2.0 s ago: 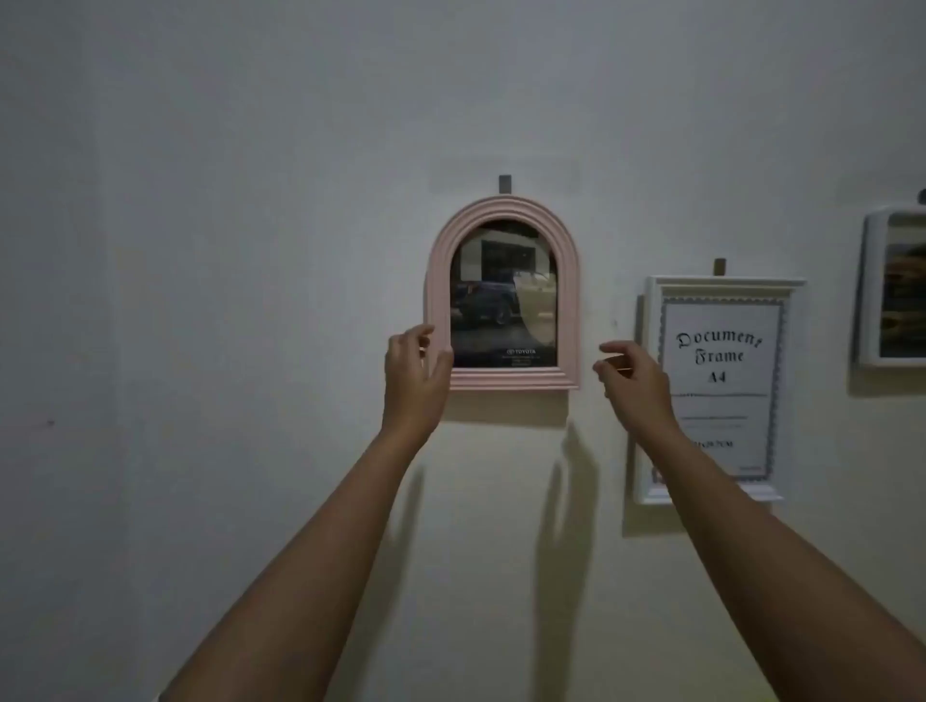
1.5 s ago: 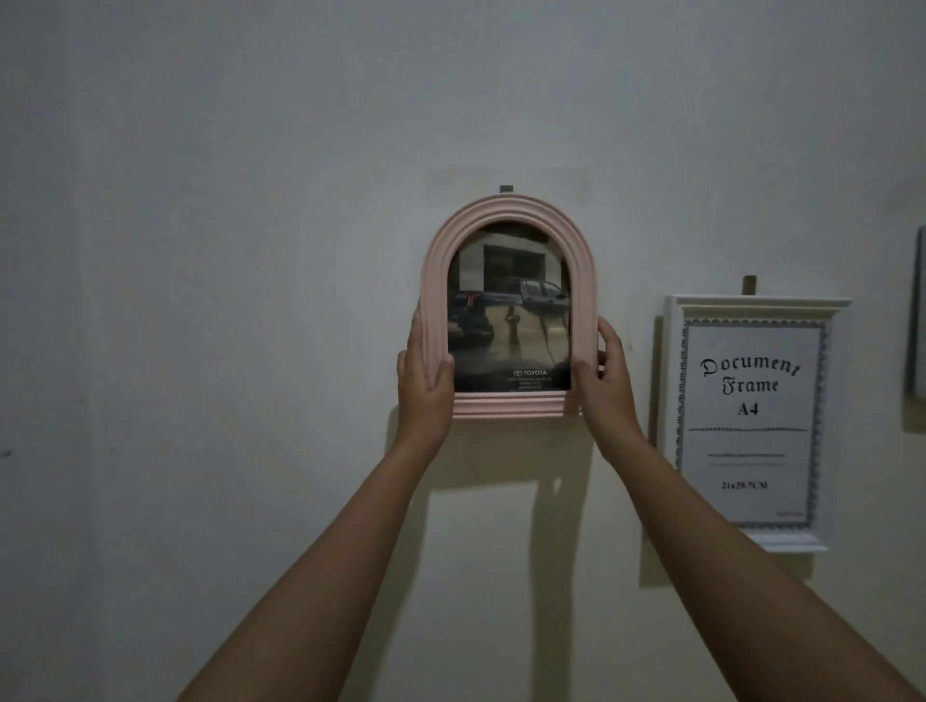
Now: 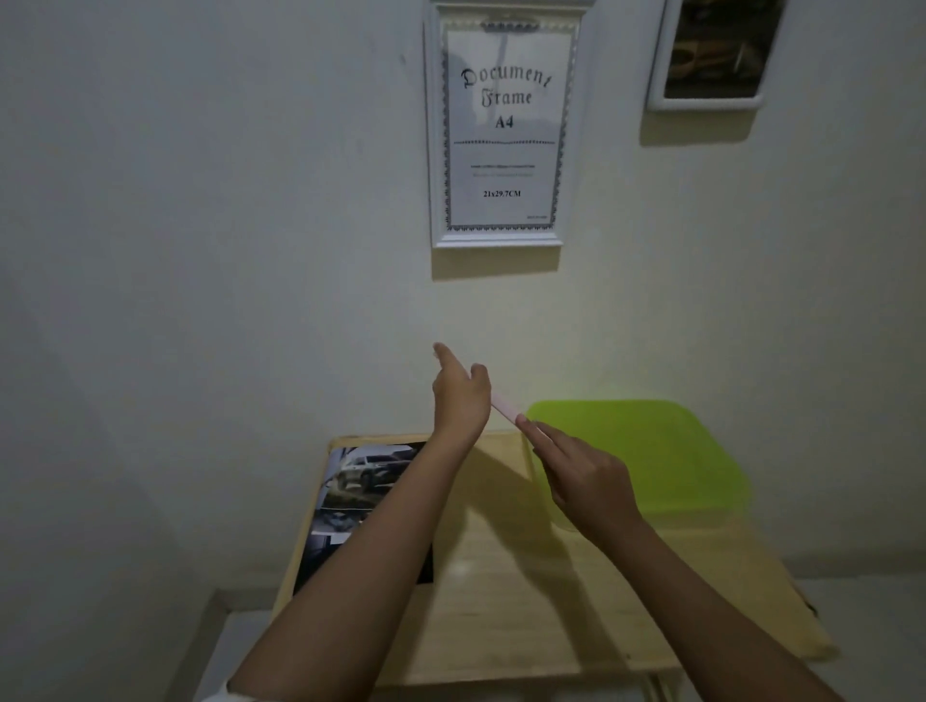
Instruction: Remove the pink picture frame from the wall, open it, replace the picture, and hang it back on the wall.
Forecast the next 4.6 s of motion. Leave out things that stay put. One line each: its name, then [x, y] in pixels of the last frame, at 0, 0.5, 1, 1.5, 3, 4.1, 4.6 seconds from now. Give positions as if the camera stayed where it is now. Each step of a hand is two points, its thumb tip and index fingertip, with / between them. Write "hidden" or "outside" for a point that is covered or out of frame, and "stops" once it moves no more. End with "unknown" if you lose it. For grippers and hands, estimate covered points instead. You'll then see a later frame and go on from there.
pink arched picture frame: [501, 404] [441, 486] [436, 582] [470, 595] [467, 589] stops
brown arched backing board: hidden [448, 469] [438, 584] [475, 599] [480, 602] [483, 596] [493, 624]
left hand: [471, 363]/[432, 339] [388, 443]/[367, 420] [368, 523]/[369, 506] [420, 557]/[407, 533] [461, 680]/[410, 591] [462, 677]/[408, 589] [453, 690]/[404, 595]
right hand: [553, 461]/[521, 416] [461, 503]/[447, 474] [487, 547]/[489, 527] [524, 573]/[532, 545] [462, 524]/[468, 512] [479, 513]/[481, 496] [516, 562]/[528, 527]

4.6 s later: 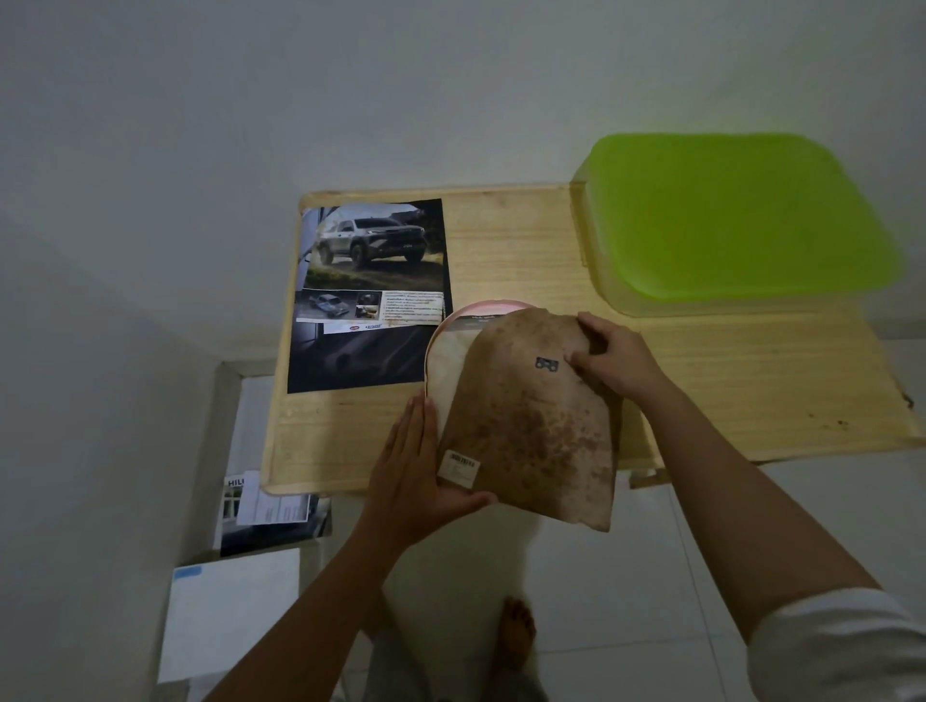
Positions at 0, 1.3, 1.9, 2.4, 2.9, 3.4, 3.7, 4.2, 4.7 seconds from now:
pink arched picture frame: [506, 394] [491, 408] [499, 411] [497, 412] stops
brown arched backing board: [532, 417] [645, 427] [682, 425] [663, 414] stops
arched dark car picture with stained white back: [451, 365] [451, 365] [451, 365] [451, 365] [485, 407] [478, 403] [491, 404] [506, 398] [731, 407]
left hand: [498, 493]/[429, 395] [488, 505]/[422, 403] [474, 508]/[415, 406] [471, 510]/[412, 411] [469, 472]/[411, 407] [470, 472]/[413, 405] [471, 472]/[414, 405] [467, 448]/[429, 393] [695, 412]/[678, 372]
right hand: [566, 356]/[581, 313] [561, 427]/[583, 376] [594, 436]/[608, 383] [528, 390]/[535, 359] [486, 389]/[534, 342] [506, 392]/[538, 344] [540, 419]/[565, 385] [553, 422]/[577, 365] [838, 436]/[857, 379]

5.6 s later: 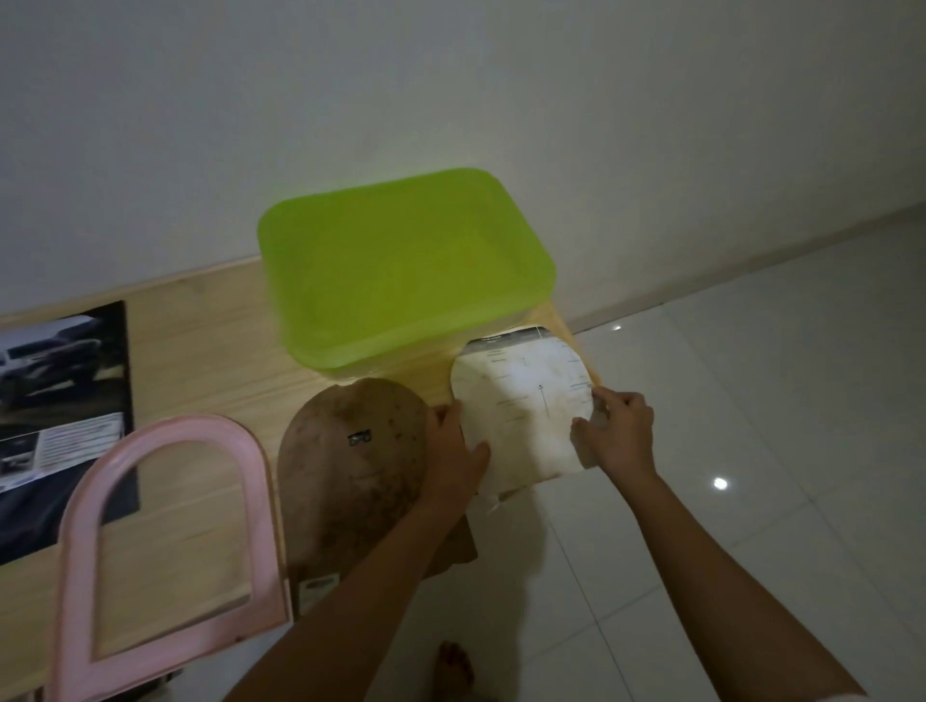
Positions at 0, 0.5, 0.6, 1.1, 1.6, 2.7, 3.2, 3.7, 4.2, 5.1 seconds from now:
arched dark car picture with stained white back: [525, 410] [555, 396] stops
arched silver truck picture: [58, 398] [58, 398] [58, 398] [51, 403] [53, 393] [24, 392] outside [85, 447] [180, 549] [165, 551]
left hand: [486, 441]/[457, 400] [199, 445]/[203, 420] [88, 457]/[112, 434] outside outside outside outside [14, 464]/outside [59, 588]/[82, 538] [118, 600]/[63, 559]
right hand: [578, 422]/[593, 394] [278, 458]/[288, 434] [176, 454]/[196, 432] [44, 383]/[83, 322] [32, 372]/[79, 311] [57, 407]/[88, 365] outside [129, 458]/[157, 411] [258, 533]/[249, 475] [228, 544]/[243, 486]

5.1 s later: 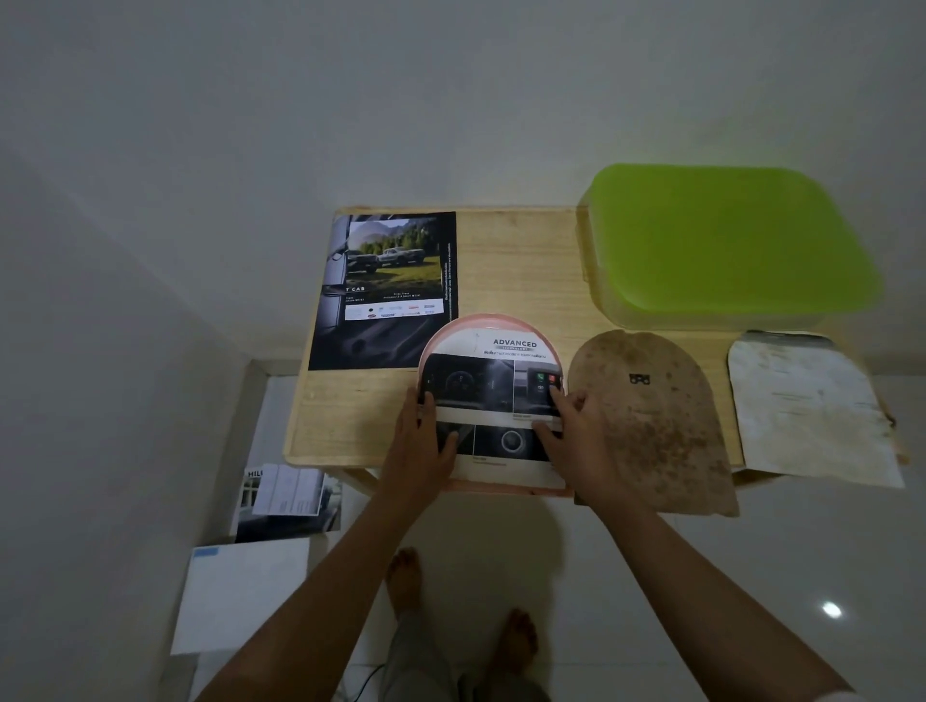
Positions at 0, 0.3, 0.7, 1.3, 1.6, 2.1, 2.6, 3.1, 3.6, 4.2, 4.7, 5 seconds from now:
brown arched backing board: [651, 424] [651, 424] [651, 424] [635, 427] [636, 428] [643, 436] [685, 442] [501, 413] [490, 409] stops
left hand: [455, 428]/[423, 385] [457, 430]/[421, 381] [539, 403]/[514, 354] [642, 414]/[610, 377] [643, 413]/[613, 375] [653, 419]/[628, 373] [654, 403]/[627, 358] [453, 381]/[426, 347] [442, 384]/[415, 353] stops
right hand: [537, 420]/[551, 381] [531, 415]/[544, 374] [637, 408]/[649, 375] [686, 405]/[696, 372] [705, 397]/[693, 365] [717, 394]/[721, 373] [780, 413]/[784, 382] [561, 365]/[566, 353] [545, 361]/[552, 351] [532, 369]/[551, 345] [529, 367]/[543, 342] [527, 365]/[543, 338]

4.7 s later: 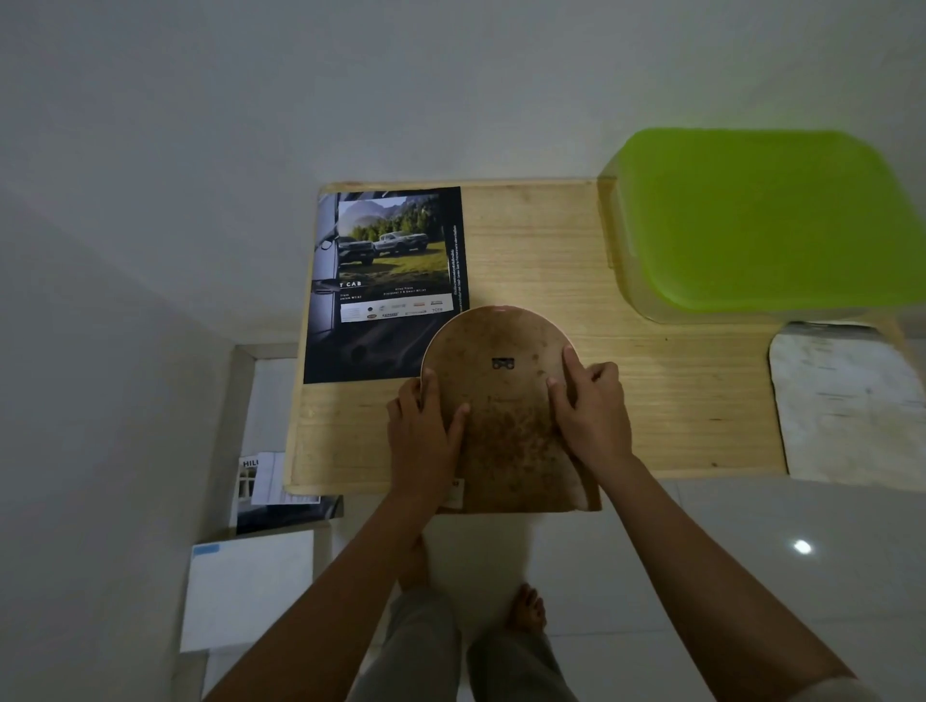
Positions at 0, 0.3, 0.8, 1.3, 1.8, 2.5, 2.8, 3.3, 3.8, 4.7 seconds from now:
pink arched picture frame: [503, 405] [503, 405] [506, 411] [504, 404] [503, 406] [505, 405] [511, 395] [545, 316] [461, 323] hidden
left hand: [462, 401]/[423, 363] [463, 402]/[426, 364] [494, 465]/[438, 393] [493, 454]/[434, 389] [493, 448]/[433, 391] [474, 437]/[431, 393] [503, 399]/[468, 362] [556, 239]/[456, 176] [334, 270]/[306, 222] unknown
right hand: [555, 375]/[568, 344] [552, 373]/[568, 339] [529, 460]/[571, 378] [531, 443]/[568, 392] [542, 442]/[574, 400] [583, 426]/[596, 384] [597, 398]/[601, 355] [609, 380]/[593, 320] [502, 394]/[479, 355] unknown

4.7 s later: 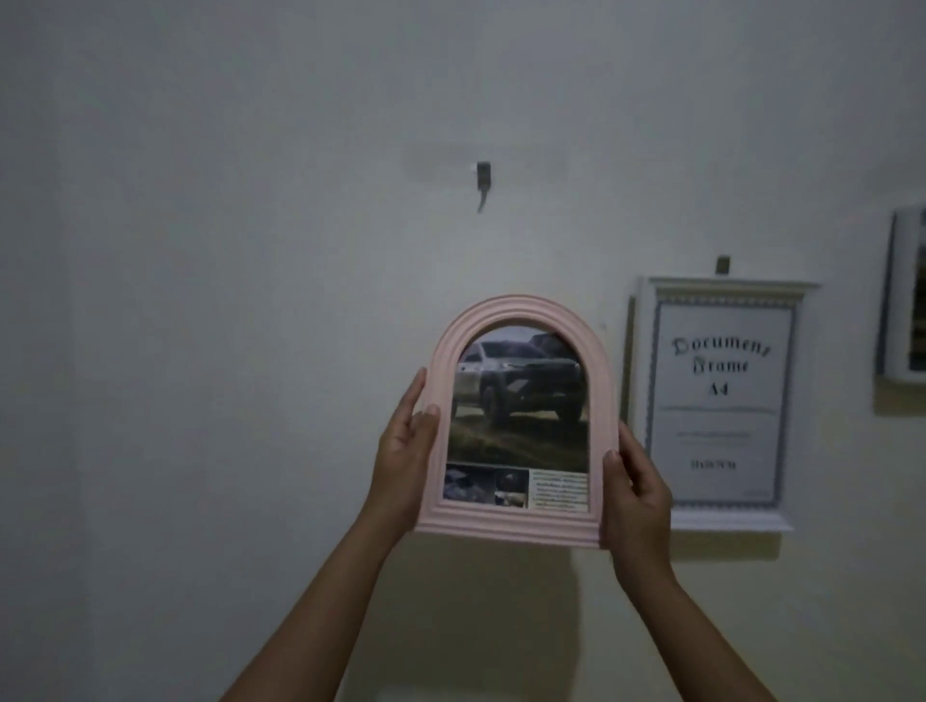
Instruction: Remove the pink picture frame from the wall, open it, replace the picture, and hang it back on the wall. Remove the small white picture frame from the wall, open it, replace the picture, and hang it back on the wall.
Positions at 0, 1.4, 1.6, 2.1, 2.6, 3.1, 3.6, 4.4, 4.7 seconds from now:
pink arched picture frame: [518, 423] [484, 304] [482, 303] [480, 302] [494, 306] stops
arched silver truck picture: [519, 418] [484, 303] [482, 302] [480, 301] [492, 304] stops
small white frame with yellow truck picture: [906, 295] [906, 295] [906, 295] [906, 295] [906, 295] [906, 295] [899, 302] [801, 613] outside
left hand: [432, 405]/[424, 368] [416, 333]/[398, 295] [415, 345]/[393, 301] [417, 349]/[391, 308] [630, 248]/[622, 220] outside [913, 324]/[904, 271] [762, 667]/[725, 590] outside
right hand: [609, 454]/[616, 420] [558, 329]/[572, 291] [556, 338]/[572, 300] [559, 346]/[570, 309] [787, 263]/[782, 235] outside outside outside outside

